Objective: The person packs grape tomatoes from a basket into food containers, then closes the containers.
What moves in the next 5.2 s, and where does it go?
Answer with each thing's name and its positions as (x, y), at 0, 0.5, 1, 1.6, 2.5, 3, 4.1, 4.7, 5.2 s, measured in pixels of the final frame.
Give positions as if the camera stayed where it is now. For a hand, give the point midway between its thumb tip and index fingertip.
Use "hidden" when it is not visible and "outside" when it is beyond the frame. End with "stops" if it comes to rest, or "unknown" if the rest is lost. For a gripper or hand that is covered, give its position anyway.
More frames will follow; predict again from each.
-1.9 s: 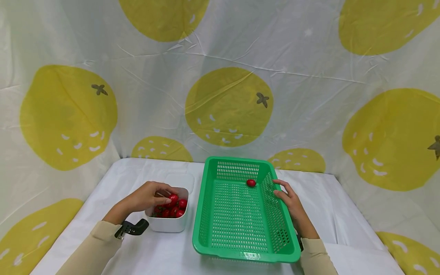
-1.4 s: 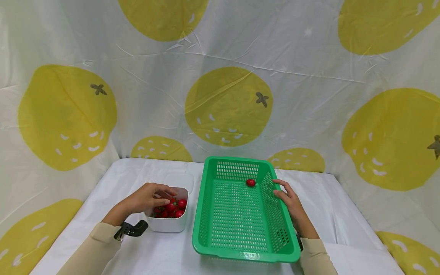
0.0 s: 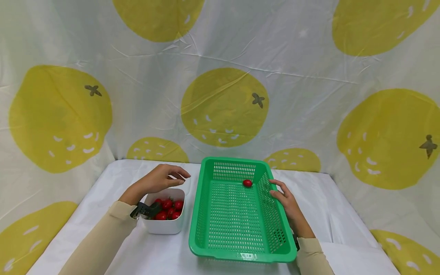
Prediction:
left hand: (191, 181) (205, 171) (222, 167) (238, 166) (253, 175) (254, 180) (257, 189) stops

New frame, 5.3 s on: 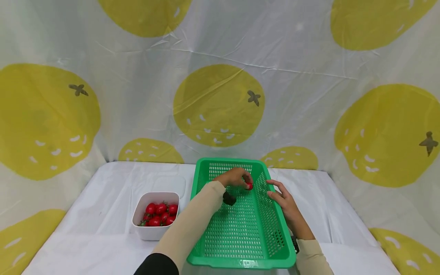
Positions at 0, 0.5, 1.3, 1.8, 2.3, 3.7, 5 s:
red grape tomato: (250, 186) (251, 181) (231, 178) (213, 178) (182, 180) (158, 210) (160, 209)
left hand: (255, 187) (258, 182) (237, 180) (219, 179) (188, 182) (161, 207) (165, 206)

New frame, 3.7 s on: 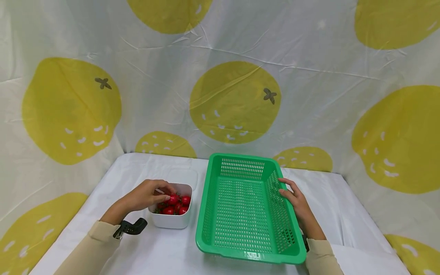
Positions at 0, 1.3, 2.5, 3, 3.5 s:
left hand: (175, 197) (179, 196) (171, 196) (163, 183) (158, 163)
right hand: (286, 184) (288, 184) (317, 182) (301, 154) (255, 142)

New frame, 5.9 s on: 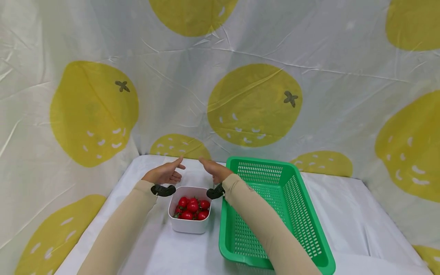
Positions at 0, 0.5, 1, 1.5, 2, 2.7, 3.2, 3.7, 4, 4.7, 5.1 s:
translucent plastic container lid: (194, 180) (194, 178) (194, 178) (194, 174) (194, 168) (196, 165) (195, 171) (194, 179) (193, 191) (190, 201) (190, 202)
left hand: (188, 165) (188, 166) (188, 165) (183, 159) (180, 155) (182, 155) (179, 165) (175, 172) (175, 183) (174, 193) (174, 196)
right hand: (206, 161) (206, 164) (208, 164) (210, 159) (212, 150) (219, 156) (220, 163) (221, 170) (221, 175) (217, 181) (215, 182)

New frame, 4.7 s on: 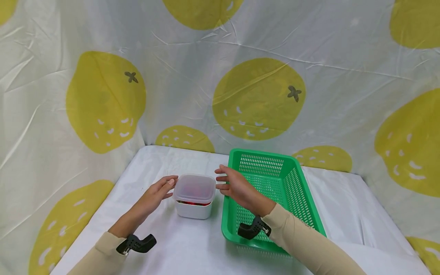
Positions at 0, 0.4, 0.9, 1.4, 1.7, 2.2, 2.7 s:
left hand: (180, 180) (179, 183) (182, 182) (189, 186) stops
right hand: (221, 169) (219, 171) (214, 173) (210, 186) (211, 189) (210, 191) (211, 192)

